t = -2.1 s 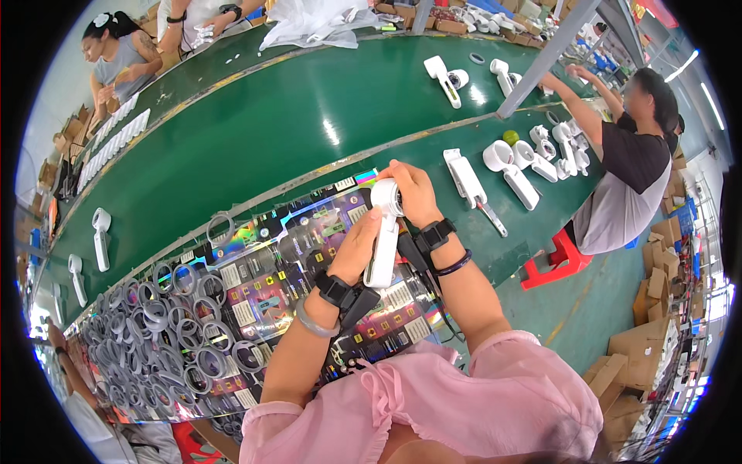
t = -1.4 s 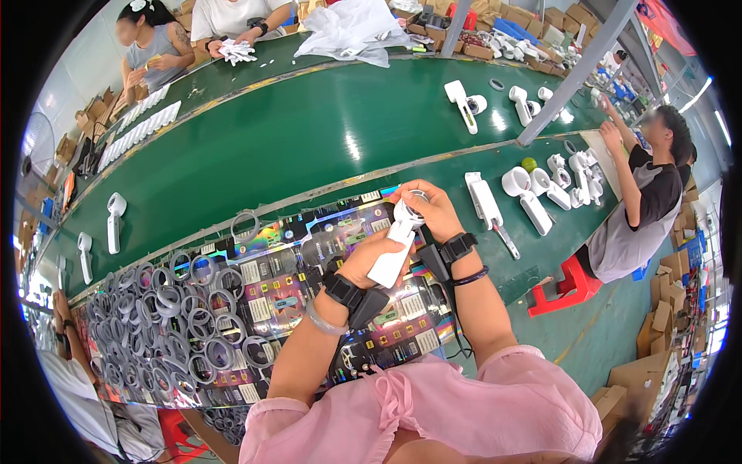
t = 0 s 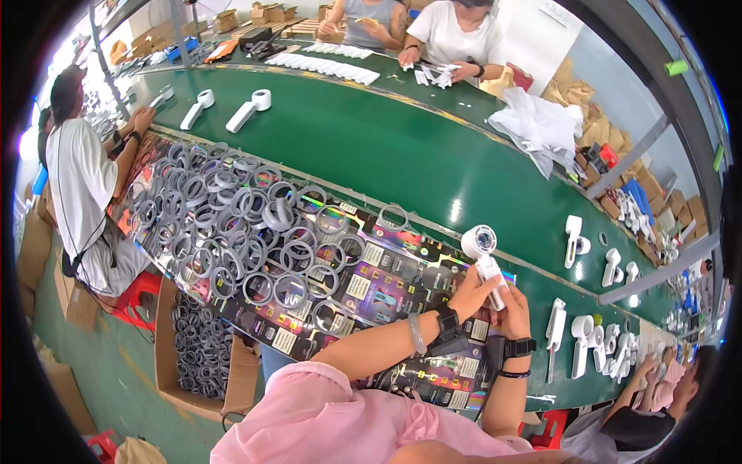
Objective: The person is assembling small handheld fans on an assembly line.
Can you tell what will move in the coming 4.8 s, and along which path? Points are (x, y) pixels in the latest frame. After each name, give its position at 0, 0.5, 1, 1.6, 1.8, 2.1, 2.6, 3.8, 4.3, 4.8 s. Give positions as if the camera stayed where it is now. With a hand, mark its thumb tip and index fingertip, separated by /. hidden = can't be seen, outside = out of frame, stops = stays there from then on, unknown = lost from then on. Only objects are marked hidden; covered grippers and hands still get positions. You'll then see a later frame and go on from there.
white handheld fan: (486, 263) (490, 260) (494, 247) (406, 157) stops
left hand: (494, 276)/(489, 264) (494, 272)/(496, 271) (493, 273)/(495, 278) (484, 267)/(489, 267) (484, 269)/(486, 264) (486, 265)/(479, 249) (485, 274)/(491, 268) (470, 242)/(470, 232) (477, 280)/(484, 275) (492, 273)/(497, 268)
right hand: (502, 288)/(492, 288) (515, 286)/(499, 285) (507, 287)/(511, 275) (489, 286)/(482, 276) (491, 285)/(483, 278) (491, 284)/(482, 279) (487, 285)/(478, 281) (492, 282)/(482, 280) (491, 280)/(482, 277) (527, 233)/(534, 216)

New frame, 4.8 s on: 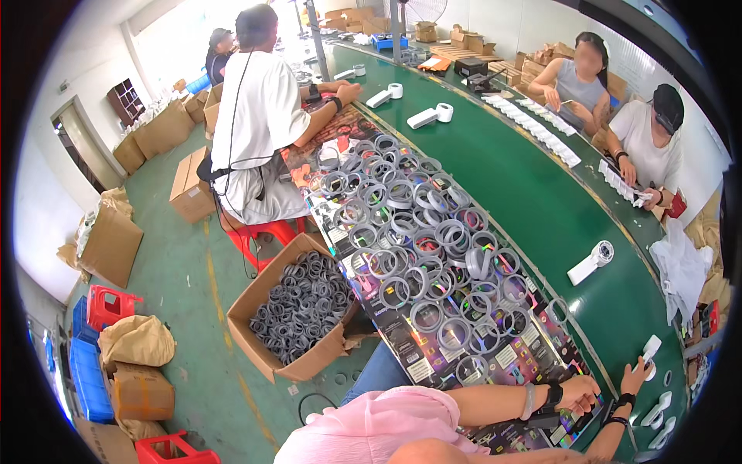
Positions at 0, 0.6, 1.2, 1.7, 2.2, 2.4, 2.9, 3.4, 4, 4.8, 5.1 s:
white handheld fan with motor head: (648, 355) (616, 362) (589, 384) (585, 389) (587, 396) (587, 399) (586, 407) (585, 407) (586, 406) (586, 408) (589, 400)
left hand: (591, 390)/(595, 388) (603, 369)/(598, 365) (601, 380)/(599, 389) (597, 383)/(600, 386) (600, 389)/(593, 385) (598, 390)/(592, 393) (596, 402)/(588, 407) (596, 403)/(588, 407) (595, 402)/(589, 407) (596, 403)/(591, 405) (598, 393)/(593, 401)
right hand: (629, 367)/(641, 355) (614, 389)/(628, 373) (607, 408)/(623, 394) (591, 412)/(617, 392) (603, 409)/(617, 399) (608, 410)/(619, 400) unknown

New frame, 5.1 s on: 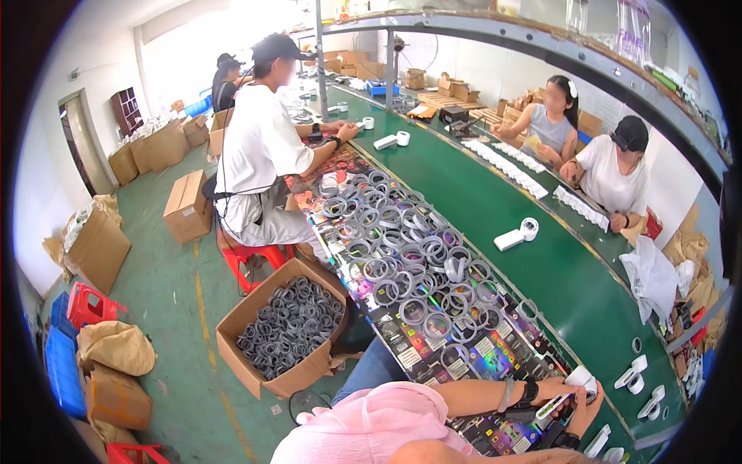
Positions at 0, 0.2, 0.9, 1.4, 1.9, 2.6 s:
white handheld fan with motor head: (570, 392) (576, 392) (557, 379) (548, 398) (548, 405) (561, 399)
left hand: (579, 383)/(576, 394) (583, 388)/(582, 393) (571, 381)/(574, 370) (567, 401)/(573, 394) (566, 404)/(563, 409) (551, 415)/(561, 395)
right hand: (585, 389)/(595, 381) (591, 393)/(596, 386) (565, 383)/(574, 373) (564, 378)/(572, 379) (568, 391)/(576, 390) (574, 399)/(579, 391)

